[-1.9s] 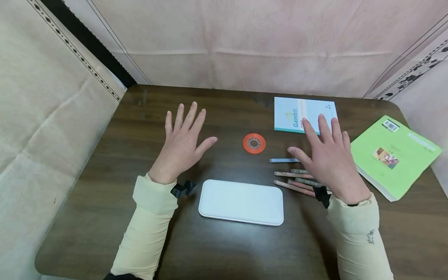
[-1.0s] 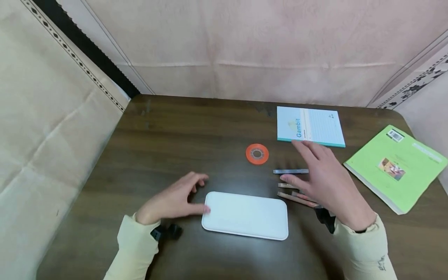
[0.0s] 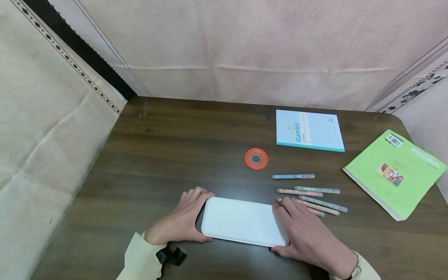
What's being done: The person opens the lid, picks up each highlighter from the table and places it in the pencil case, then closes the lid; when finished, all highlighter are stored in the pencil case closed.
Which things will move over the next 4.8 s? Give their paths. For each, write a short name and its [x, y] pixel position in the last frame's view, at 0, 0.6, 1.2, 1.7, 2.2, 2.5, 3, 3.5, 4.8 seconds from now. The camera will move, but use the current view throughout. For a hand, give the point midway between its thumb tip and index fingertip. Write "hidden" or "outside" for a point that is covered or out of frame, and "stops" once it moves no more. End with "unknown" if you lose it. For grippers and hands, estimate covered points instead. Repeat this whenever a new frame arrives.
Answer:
white plastic pencil case: [245, 222] [245, 221] [243, 223] [241, 215] [232, 206] stops
blue highlighter: [293, 177] [293, 177] [293, 177] [293, 177] [292, 178] [290, 174] [296, 170] [241, 201] [239, 210]
left hand: [214, 217] [215, 217] [210, 216] [206, 220] [198, 212] stops
right hand: [271, 228] [273, 229] [277, 215] [279, 184] [305, 175] [303, 176] [309, 180] [255, 206] [313, 184]

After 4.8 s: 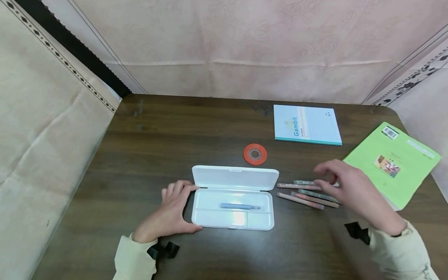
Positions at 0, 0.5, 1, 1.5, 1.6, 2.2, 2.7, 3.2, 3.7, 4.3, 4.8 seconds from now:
green highlighter: [309, 183] [316, 183] [316, 181] [320, 170] [316, 169] [255, 193] [241, 202] [242, 194] [241, 201] stops
right hand: [313, 178] [328, 185] [329, 185] [337, 179] [333, 178] [270, 197] [256, 206] [261, 203] [295, 181] [310, 179] [310, 185]

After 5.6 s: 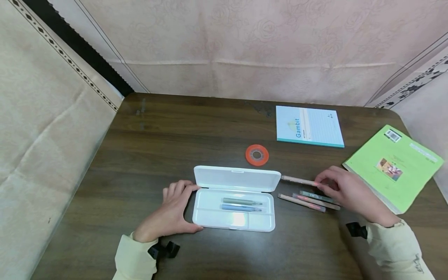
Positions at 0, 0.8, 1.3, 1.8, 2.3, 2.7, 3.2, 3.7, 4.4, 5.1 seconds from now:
peach-pink highlighter: [303, 181] [274, 185] [251, 196] [243, 197] stops
teal-green highlighter: [321, 197] [321, 197] [321, 197] [321, 197] [321, 197] [321, 197] [324, 200] [325, 199] [311, 187] [247, 203]
right hand: [315, 186] [289, 191] [265, 202] [262, 202] [304, 189] [333, 192] [338, 204] [340, 203] [328, 194] [266, 206]

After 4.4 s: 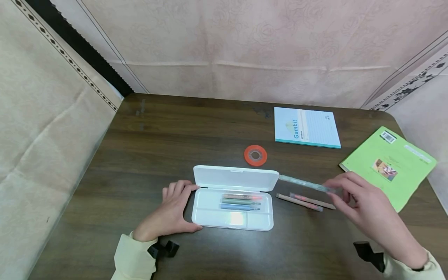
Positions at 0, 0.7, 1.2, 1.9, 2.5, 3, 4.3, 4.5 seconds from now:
teal-green highlighter: [308, 184] [246, 202] [238, 199] stops
pink and cream highlighter: [313, 201] [313, 201] [313, 201] [313, 201] [313, 201] [313, 202] [282, 194] [261, 198]
right hand: [325, 193] [264, 205] [258, 201] [297, 193] [326, 200] [323, 206] [294, 198] [279, 202]

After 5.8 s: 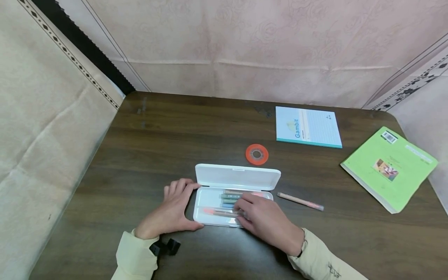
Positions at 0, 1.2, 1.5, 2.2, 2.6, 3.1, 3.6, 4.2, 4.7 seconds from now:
pink highlighter with lilac tip: [300, 201] [301, 201] [300, 202] [312, 191] [272, 197] [226, 213] [220, 213] stops
right hand: [234, 214] [312, 205] [314, 209] [328, 202] [290, 204] [238, 215] [234, 214] [268, 182] [275, 174]

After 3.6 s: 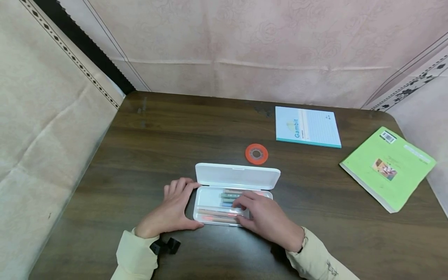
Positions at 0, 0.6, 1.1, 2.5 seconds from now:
right hand: [233, 213] [268, 181] [275, 174] [269, 211]

